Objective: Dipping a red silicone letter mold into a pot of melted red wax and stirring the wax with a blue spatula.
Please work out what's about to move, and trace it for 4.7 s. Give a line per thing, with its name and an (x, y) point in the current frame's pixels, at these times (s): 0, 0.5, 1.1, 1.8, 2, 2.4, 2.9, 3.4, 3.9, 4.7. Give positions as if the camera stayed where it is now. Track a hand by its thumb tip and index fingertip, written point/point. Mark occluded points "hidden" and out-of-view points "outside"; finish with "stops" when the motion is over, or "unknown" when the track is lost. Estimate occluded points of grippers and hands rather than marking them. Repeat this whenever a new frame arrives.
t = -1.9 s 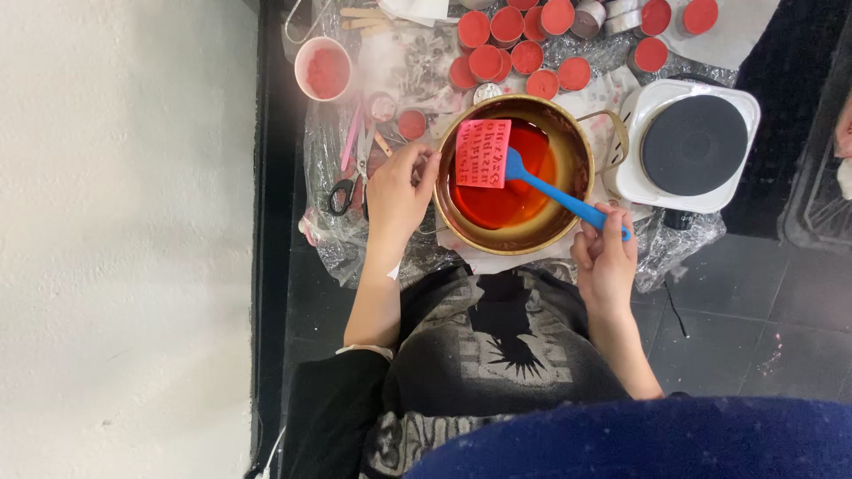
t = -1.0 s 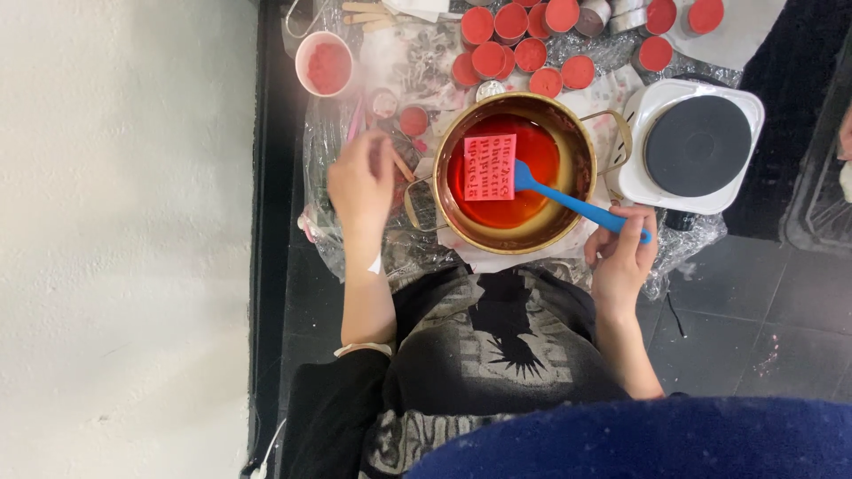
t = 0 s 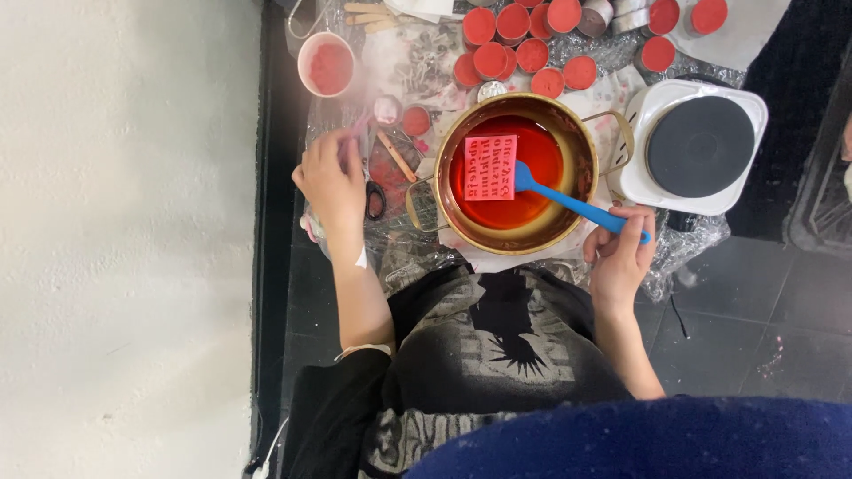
pink tweezers: (355, 128) (456, 170) (459, 165) (458, 163) (458, 165) (458, 165) (472, 180) (471, 178) (466, 170) (470, 162)
left hand: (353, 143)/(349, 134) (460, 182)/(461, 169) (461, 175)/(461, 161) (457, 170)/(457, 157) (457, 172)/(456, 160) (456, 173)/(456, 161) (471, 191)/(472, 177) (468, 189)/(468, 176) (465, 181)/(464, 167) (467, 173)/(467, 160)

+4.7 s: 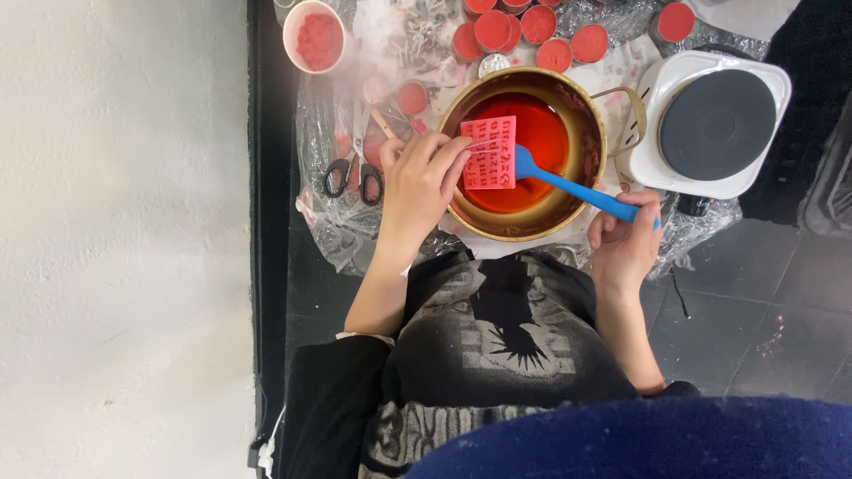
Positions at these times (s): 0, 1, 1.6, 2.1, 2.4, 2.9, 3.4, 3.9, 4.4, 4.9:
red silicone letter mold: (489, 153) (510, 169) (513, 181) (526, 184) (514, 193) (508, 190) (497, 176) (493, 169) stops
blue spatula: (582, 192) (601, 213) (609, 218) (616, 228) (607, 230) (592, 234) (615, 228) (617, 235) (599, 243) (601, 247)
pink tweezers: (470, 145) (477, 157) (496, 164) (521, 180) (515, 177) (508, 169) (480, 150) (464, 152) (474, 156) (469, 163)
left hand: (467, 154)/(467, 140) (477, 163)/(476, 148) (494, 173)/(492, 160) (523, 190)/(521, 175) (500, 189)/(514, 174) (499, 181)/(502, 165) (480, 158)/(477, 143) (461, 160)/(458, 145) (472, 164)/(469, 150) (465, 168)/(461, 156)
right hand: (659, 205)/(625, 202) (662, 232)/(640, 222) (688, 229)/(649, 225) (686, 249)/(655, 239) (681, 251)/(648, 241) (660, 267)/(636, 251) (706, 283)/(679, 258) (702, 291)/(659, 254) (676, 290)/(641, 253) (683, 290)/(639, 254)

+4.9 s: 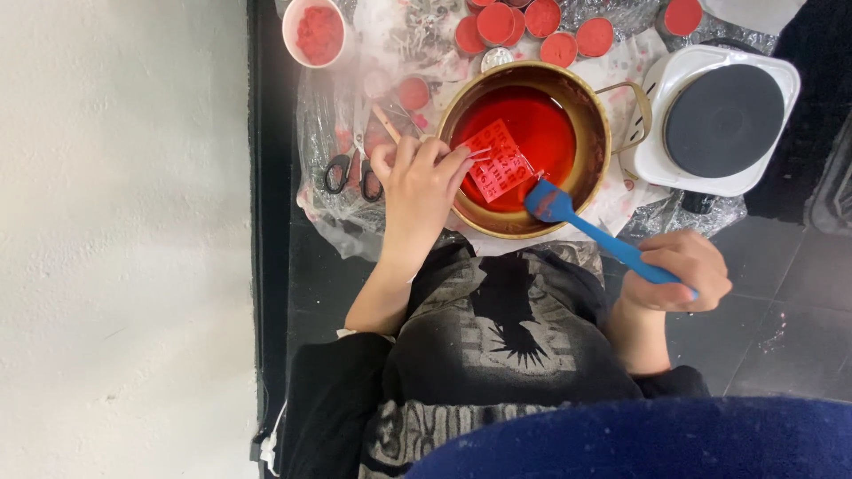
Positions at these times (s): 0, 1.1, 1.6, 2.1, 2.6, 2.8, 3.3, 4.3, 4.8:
blue spatula: (607, 242) (596, 247) (610, 238) (620, 227) (619, 225) (620, 225) (622, 224) (601, 197) (603, 198)
pink tweezers: (471, 156) (466, 165) (473, 159) (467, 143) (465, 145) (465, 145) (449, 149) (461, 159) (465, 157)
left hand: (468, 161)/(464, 149) (464, 169)/(459, 160) (473, 166)/(468, 152) (464, 151)/(461, 139) (462, 153)/(459, 142) (463, 153)/(460, 141) (450, 154)/(443, 147) (461, 164)/(456, 154) (462, 163)/(459, 152)
right hand: (691, 288)/(646, 250) (684, 288)/(631, 250) (696, 275)/(654, 243) (718, 256)/(694, 238) (717, 247)/(678, 234) (719, 247)/(680, 235) (721, 243)/(682, 234) (690, 209)/(653, 207) (688, 210)/(653, 208)

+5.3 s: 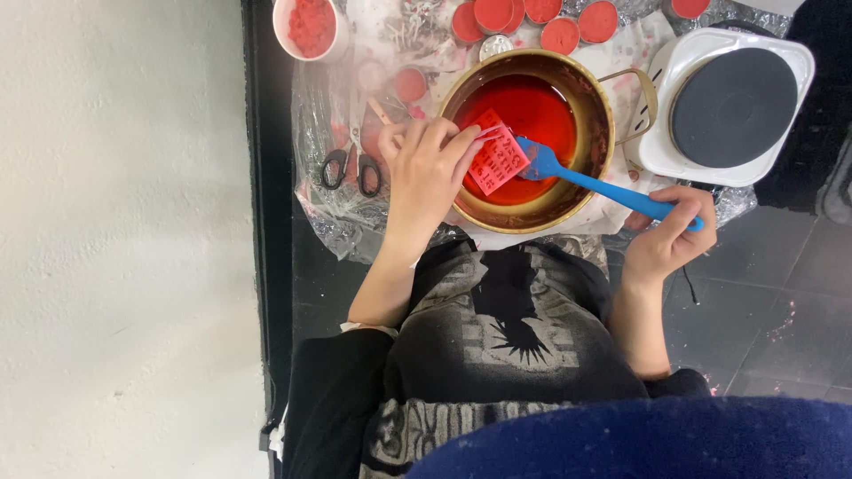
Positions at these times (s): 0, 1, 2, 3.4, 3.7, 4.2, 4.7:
blue spatula: (607, 190) (606, 190) (606, 188) (607, 189) (607, 188) (590, 175) (571, 178)
pink tweezers: (479, 136) (478, 132) (476, 134) (479, 130) (482, 129) (454, 124) (450, 120)
left hand: (478, 144)/(475, 130) (477, 139)/(473, 126) (473, 142)/(469, 129) (476, 139)/(473, 124) (478, 141)/(477, 126) (451, 132)/(448, 116) (449, 128)/(443, 114)
right hand: (697, 201)/(659, 199) (697, 201)/(660, 199) (698, 199)/(660, 199) (698, 198)/(659, 198) (698, 198)/(659, 198) (667, 186)/(641, 188) (640, 185)/(617, 188)

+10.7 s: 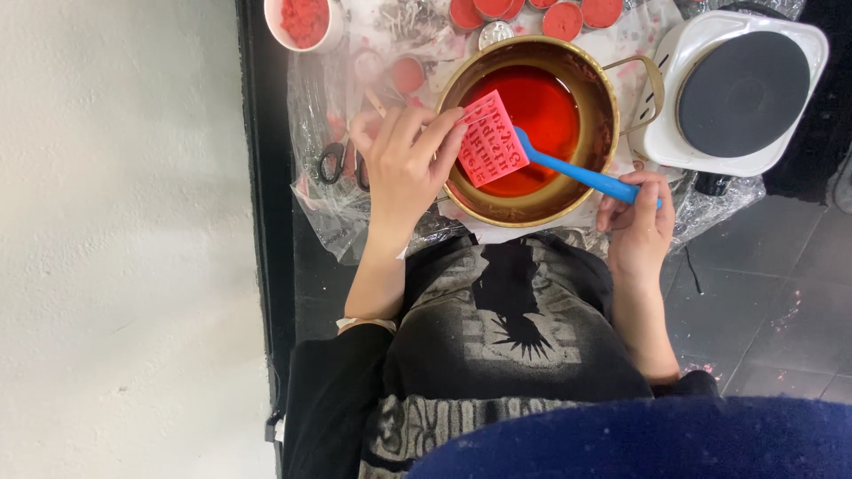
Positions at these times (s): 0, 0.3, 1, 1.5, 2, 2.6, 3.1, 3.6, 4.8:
red silicone letter mold: (487, 138) (488, 138) (486, 141) (487, 140) (488, 139) (489, 140) (502, 139) (505, 141) (510, 139)
pink tweezers: (463, 118) (462, 122) (456, 119) (456, 120) (450, 120) (442, 113) (435, 108) (431, 109) (431, 127)
left hand: (464, 124)/(456, 113) (464, 126)/(457, 117) (458, 124)/(449, 116) (458, 125)/(449, 120) (452, 121)/(443, 117) (437, 118)/(431, 108) (427, 113)/(422, 108) (426, 114)/(419, 104) (426, 133)/(420, 120)

